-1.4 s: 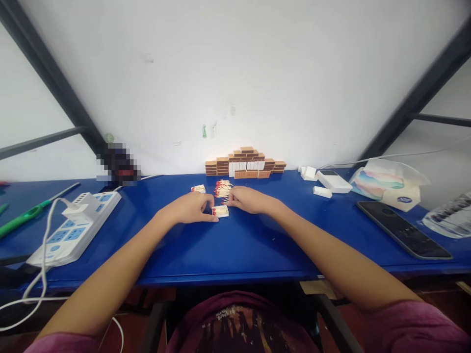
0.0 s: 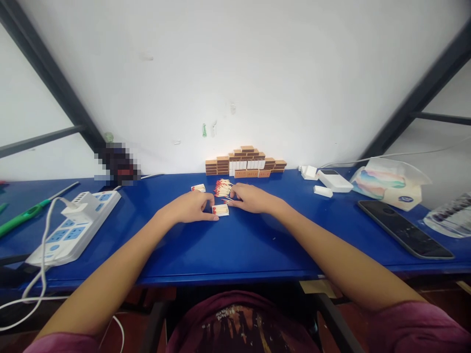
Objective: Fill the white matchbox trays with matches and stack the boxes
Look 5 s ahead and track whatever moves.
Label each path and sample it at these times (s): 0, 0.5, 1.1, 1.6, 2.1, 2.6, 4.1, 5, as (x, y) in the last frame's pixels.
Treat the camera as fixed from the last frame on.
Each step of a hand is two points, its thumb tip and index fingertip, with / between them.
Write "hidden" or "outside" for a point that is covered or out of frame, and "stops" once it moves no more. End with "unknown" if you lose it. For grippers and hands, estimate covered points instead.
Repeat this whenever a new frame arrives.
red-tipped matchstick: (228, 200) (228, 202) (222, 203) (220, 205) (222, 205) (222, 205) hidden hidden
right hand: (229, 203)/(233, 200) (228, 202)/(234, 204) (226, 203)/(229, 205) (222, 208)/(224, 210) (228, 208)/(230, 207) (225, 204)/(227, 207) (226, 209)/(228, 209) (226, 196)/(228, 196)

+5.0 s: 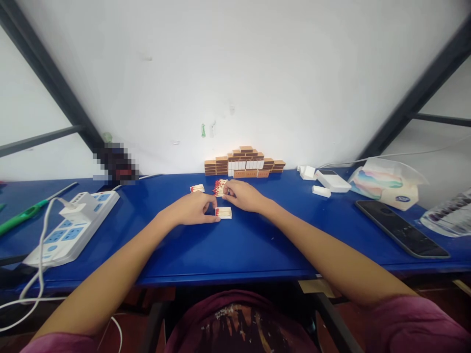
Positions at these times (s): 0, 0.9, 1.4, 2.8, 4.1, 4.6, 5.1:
right hand: (225, 196)/(227, 196) (223, 197)/(224, 198) (222, 198)/(224, 199) (223, 201)/(225, 202) (221, 205)/(222, 207) (225, 196)/(225, 197) (223, 196)/(223, 197)

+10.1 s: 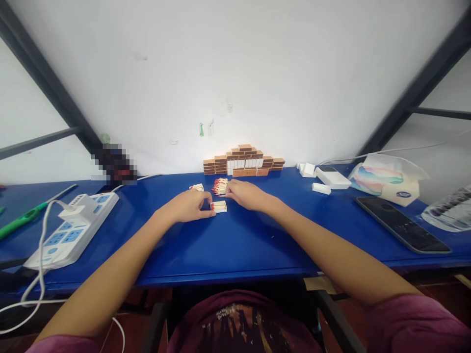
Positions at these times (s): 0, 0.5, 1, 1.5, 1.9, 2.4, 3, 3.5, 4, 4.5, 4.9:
right hand: (226, 195)/(229, 196) (224, 205)/(224, 206) (224, 204)/(225, 205) (223, 203)/(224, 206) (231, 188)/(231, 190) (224, 193)/(225, 195) (225, 195)/(227, 195) (227, 195)/(230, 196) (225, 194)/(228, 196) (227, 195)/(229, 197) (229, 198)/(232, 200)

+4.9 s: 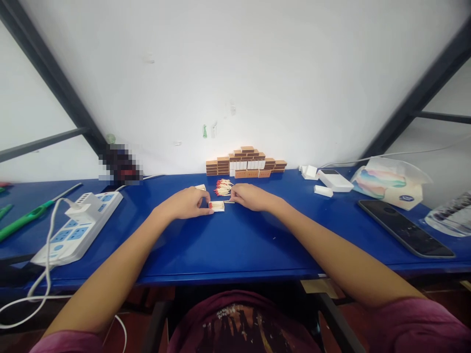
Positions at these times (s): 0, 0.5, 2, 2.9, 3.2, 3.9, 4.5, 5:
right hand: (231, 198)/(234, 200) (228, 203)/(233, 202) (221, 206)/(223, 207) (224, 204)/(225, 205) (225, 203)/(226, 203) (232, 194)/(233, 195) (231, 197)/(233, 198) (226, 200)/(229, 202)

